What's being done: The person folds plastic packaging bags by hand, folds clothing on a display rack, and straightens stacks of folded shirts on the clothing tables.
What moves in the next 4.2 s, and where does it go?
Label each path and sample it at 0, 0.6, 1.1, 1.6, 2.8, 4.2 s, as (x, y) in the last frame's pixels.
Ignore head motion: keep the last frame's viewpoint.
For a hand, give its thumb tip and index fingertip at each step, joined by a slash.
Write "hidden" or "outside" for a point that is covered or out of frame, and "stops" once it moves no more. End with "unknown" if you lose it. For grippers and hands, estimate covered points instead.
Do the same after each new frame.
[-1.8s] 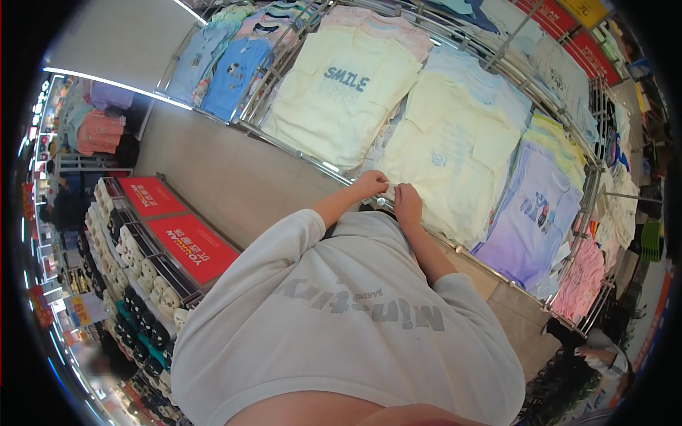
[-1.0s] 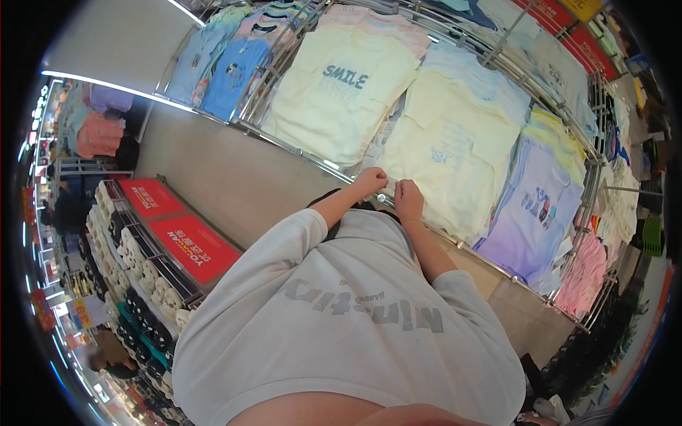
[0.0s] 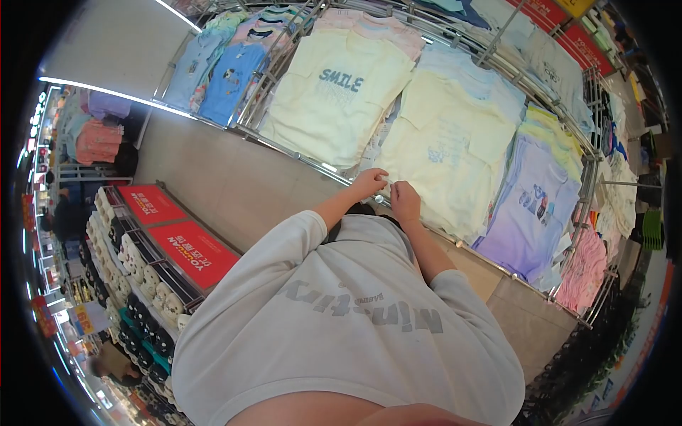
left hand: (385, 184)/(384, 181) (386, 185)/(378, 185) (384, 183)/(381, 186) (384, 185)/(379, 184) (383, 186)/(380, 186) (355, 195)/(356, 198)

